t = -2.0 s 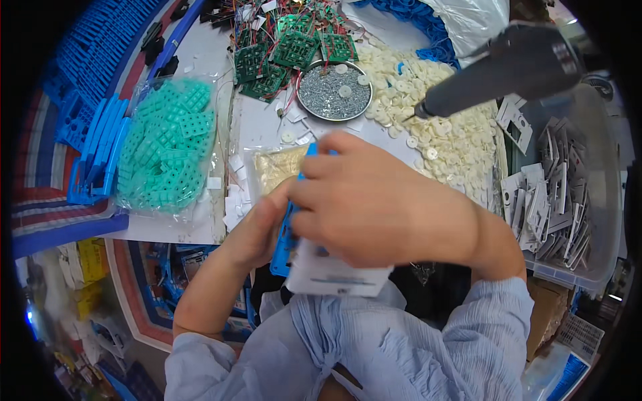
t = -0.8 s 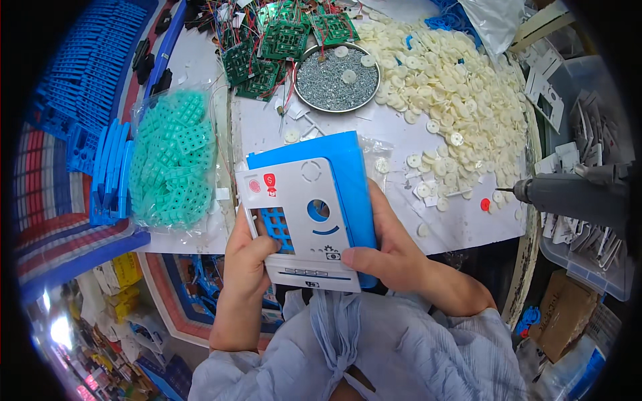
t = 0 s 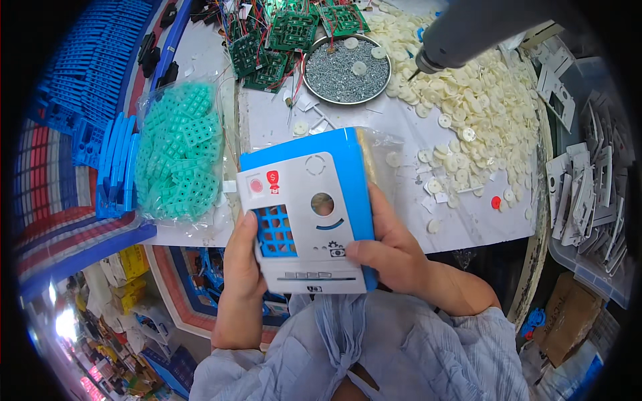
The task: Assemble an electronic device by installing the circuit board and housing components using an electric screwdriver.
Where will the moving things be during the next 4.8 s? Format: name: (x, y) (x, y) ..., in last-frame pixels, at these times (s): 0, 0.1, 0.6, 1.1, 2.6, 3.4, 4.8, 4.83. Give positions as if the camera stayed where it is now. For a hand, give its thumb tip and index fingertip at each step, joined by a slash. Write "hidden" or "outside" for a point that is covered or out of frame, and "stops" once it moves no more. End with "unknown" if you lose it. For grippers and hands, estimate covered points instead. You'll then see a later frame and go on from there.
blue plastic housing panel: (311, 206) (310, 206) (302, 190) (310, 176) (350, 182) (326, 184) (324, 195) (324, 195)
white printed faceplate: (301, 223) (301, 223) (294, 203) (301, 191) (347, 165) (322, 168) (318, 177) (318, 177)
left hand: (249, 216)/(266, 191) (240, 212)/(264, 196) (228, 192)/(259, 187) (250, 198)/(272, 191) (311, 218)/(283, 162) (300, 202)/(274, 163) (300, 242)/(316, 228) (300, 243)/(315, 229)
right hand: (347, 249)/(336, 177) (346, 250)/(334, 178) (346, 250)/(333, 167) (354, 248)/(337, 174) (392, 193)/(385, 159) (362, 184)/(359, 151) (368, 201)/(358, 184) (368, 201)/(359, 185)

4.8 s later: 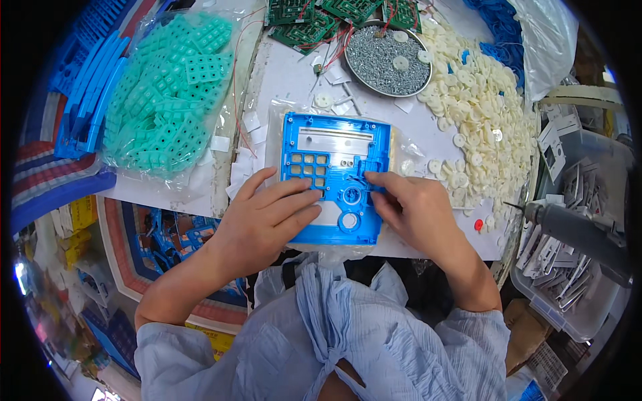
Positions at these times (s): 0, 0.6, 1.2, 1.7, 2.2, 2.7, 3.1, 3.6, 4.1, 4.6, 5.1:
gray electric screwdriver: (580, 234) (580, 234) (580, 234) (580, 234) (580, 234) (580, 234) (562, 203) (556, 207) (549, 216) (566, 233) (572, 211)
left hand: (290, 225)/(313, 214) (290, 218)/(322, 203) (315, 219)/(341, 203) (321, 221)/(343, 207) (320, 220)/(340, 204) (319, 223)/(347, 203) (317, 223)/(349, 204) (318, 224)/(349, 201) (321, 227)/(350, 201) (320, 220)/(353, 200) (391, 62)/(387, 57)
right hand: (375, 197)/(370, 178) (439, 161)/(438, 156) (360, 199)/(372, 201) (361, 200)/(368, 191) (363, 203)/(369, 195) (516, 193)/(527, 178) (602, 224)/(621, 158) (581, 240)/(576, 174) (570, 235)/(560, 180) (567, 233)/(592, 172) (572, 213)/(580, 149)

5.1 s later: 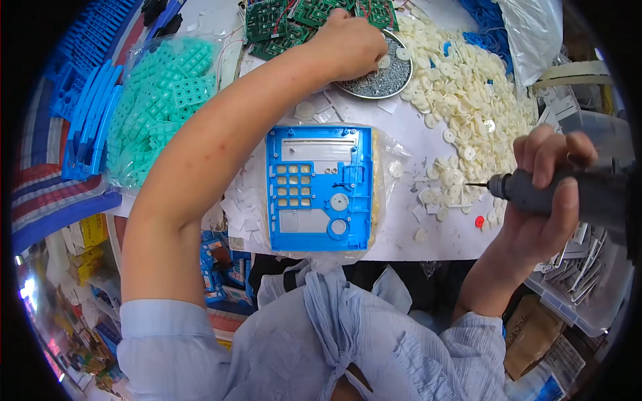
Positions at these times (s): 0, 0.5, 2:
gray electric screwdriver: (567, 195) (565, 192) (470, 260)
left hand: (376, 64)/(372, 60) (380, 164)/(384, 156) (349, 225)/(342, 221)
right hand: (568, 198)/(569, 125) (545, 220)/(546, 122) (438, 314)/(470, 229)

